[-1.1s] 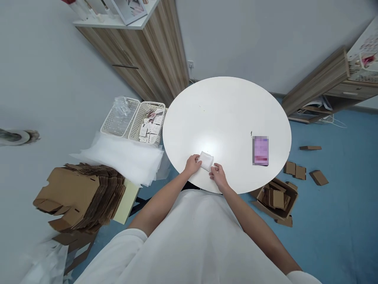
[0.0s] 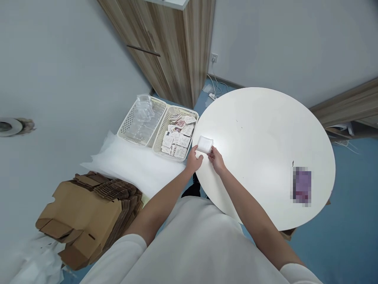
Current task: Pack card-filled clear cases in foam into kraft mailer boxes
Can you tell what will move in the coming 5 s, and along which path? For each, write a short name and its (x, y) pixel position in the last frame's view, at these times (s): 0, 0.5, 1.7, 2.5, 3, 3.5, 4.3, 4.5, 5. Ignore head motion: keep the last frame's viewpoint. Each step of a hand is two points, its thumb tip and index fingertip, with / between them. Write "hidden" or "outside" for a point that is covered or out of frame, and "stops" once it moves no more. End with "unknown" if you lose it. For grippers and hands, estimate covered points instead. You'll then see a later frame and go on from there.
kraft cardboard mailer box: (81, 221) (81, 221) (81, 221) (79, 223) (74, 224) (69, 230) (180, 190) (221, 183) (252, 179)
left hand: (201, 156)/(197, 145) (200, 156)/(198, 144) (119, 240)/(114, 232) (105, 245)/(97, 235) (94, 245)/(103, 241) (94, 257)/(102, 246) (158, 212)/(151, 201) (193, 197)/(193, 190) (225, 182)/(225, 178)
right hand: (215, 148)/(209, 146) (214, 149)/(213, 144) (158, 208)/(154, 202) (102, 202)/(107, 197) (104, 218)/(111, 210) (80, 232)/(92, 200) (215, 195)/(216, 175) (260, 195)/(259, 179) (278, 199)/(270, 198)

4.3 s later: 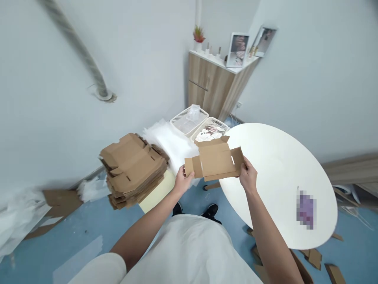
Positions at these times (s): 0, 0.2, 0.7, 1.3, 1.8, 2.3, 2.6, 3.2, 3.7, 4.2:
kraft cardboard mailer box: (215, 159) (244, 166) (264, 184) (262, 183) (258, 183) (258, 182) (256, 182) (255, 181) (252, 179) (252, 179)
left hand: (192, 173)/(188, 165) (219, 174)/(218, 170) (241, 179)/(241, 177) (245, 199)/(247, 184) (241, 195)/(246, 191) (242, 192)/(255, 178) (240, 191)/(254, 179) (239, 184)/(235, 166) (239, 180)/(237, 176) (236, 177)/(235, 176)
right hand: (243, 165)/(243, 157) (273, 180)/(272, 172) (285, 207)/(278, 207) (279, 194)/(284, 190) (275, 182)/(274, 180) (275, 188)/(271, 184) (273, 191)/(272, 186) (254, 201)/(262, 184) (249, 198)/(257, 182) (249, 199)/(257, 181)

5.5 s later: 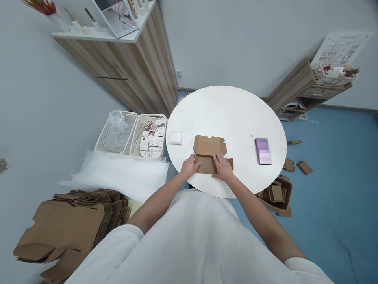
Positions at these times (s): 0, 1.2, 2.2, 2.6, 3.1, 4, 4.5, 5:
kraft cardboard mailer box: (209, 156) (211, 156) (212, 156) (217, 156) (221, 152) (223, 149) stops
left hand: (200, 164)/(195, 157) (202, 177)/(201, 153) (206, 178)/(204, 153) (210, 177)/(208, 153) (211, 163)/(208, 150) (203, 161)/(197, 153) (177, 143)/(170, 138) (176, 145)/(175, 142)
right hand: (213, 176)/(213, 155) (227, 169)/(229, 162) (225, 168)/(228, 152) (229, 168)/(231, 157) (234, 165)/(237, 155) (231, 157)/(240, 149) (182, 144)/(184, 137) (184, 146)/(185, 144)

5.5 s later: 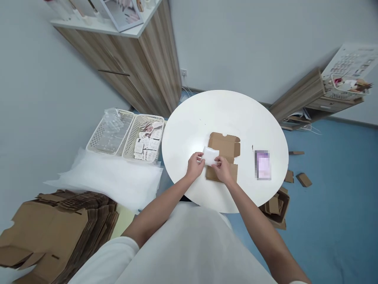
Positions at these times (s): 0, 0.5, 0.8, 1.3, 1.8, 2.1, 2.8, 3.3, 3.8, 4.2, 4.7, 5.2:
white foam-wrapped case: (210, 156) (229, 171) (229, 174) (224, 183) stops
kraft cardboard mailer box: (223, 157) (223, 157) (223, 157) (223, 159) (220, 162) (220, 163) (220, 163) (220, 170) (218, 176) (218, 174) (220, 173) (221, 171)
left hand: (204, 160)/(204, 155) (217, 175)/(218, 170) (218, 178)/(218, 173) (214, 175)/(213, 167) (213, 190)/(216, 170) (213, 189)/(216, 173) (212, 187)/(215, 173) (209, 182)/(206, 168) (201, 175)/(197, 159) (203, 174)/(204, 161) (205, 169)/(208, 159) (205, 167)/(209, 160)
right hand: (214, 165)/(215, 162) (228, 179)/(227, 175) (226, 180)/(225, 175) (234, 177)/(234, 171) (231, 181)/(233, 175) (229, 182)/(231, 177) (234, 158)/(234, 156) (237, 168)/(236, 165) (237, 174)/(235, 171) (235, 171)/(232, 168) (238, 178)/(233, 163) (245, 174)/(242, 171)

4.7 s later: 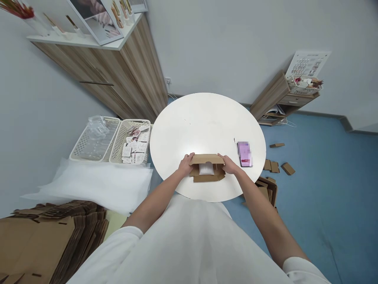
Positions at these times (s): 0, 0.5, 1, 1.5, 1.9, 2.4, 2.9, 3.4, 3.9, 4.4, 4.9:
right hand: (224, 168)/(217, 156) (229, 163)/(227, 162) (223, 168)/(224, 168) (222, 173)/(223, 171) (222, 174)/(221, 170) (221, 174)/(225, 163) (221, 173)/(219, 159) (220, 173)/(217, 160) (221, 174)/(217, 164) (221, 174)/(217, 167) (219, 175)/(222, 162)

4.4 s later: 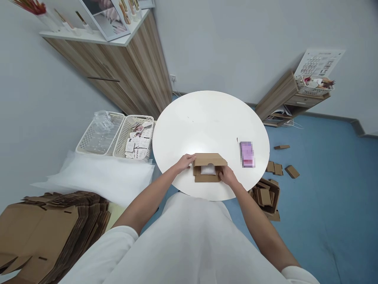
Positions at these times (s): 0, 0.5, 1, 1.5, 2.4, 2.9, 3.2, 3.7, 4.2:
left hand: (194, 157)/(197, 157) (195, 165)/(196, 157) (194, 166)/(193, 155) (196, 186)/(194, 161) (198, 169)/(198, 164) (199, 170)/(201, 163) (200, 170)/(202, 162) (200, 171)/(201, 163) (199, 168)/(198, 162)
right hand: (222, 173)/(218, 166) (220, 174)/(223, 161) (217, 176)/(217, 162) (218, 180)/(216, 165) (222, 167)/(218, 167) stops

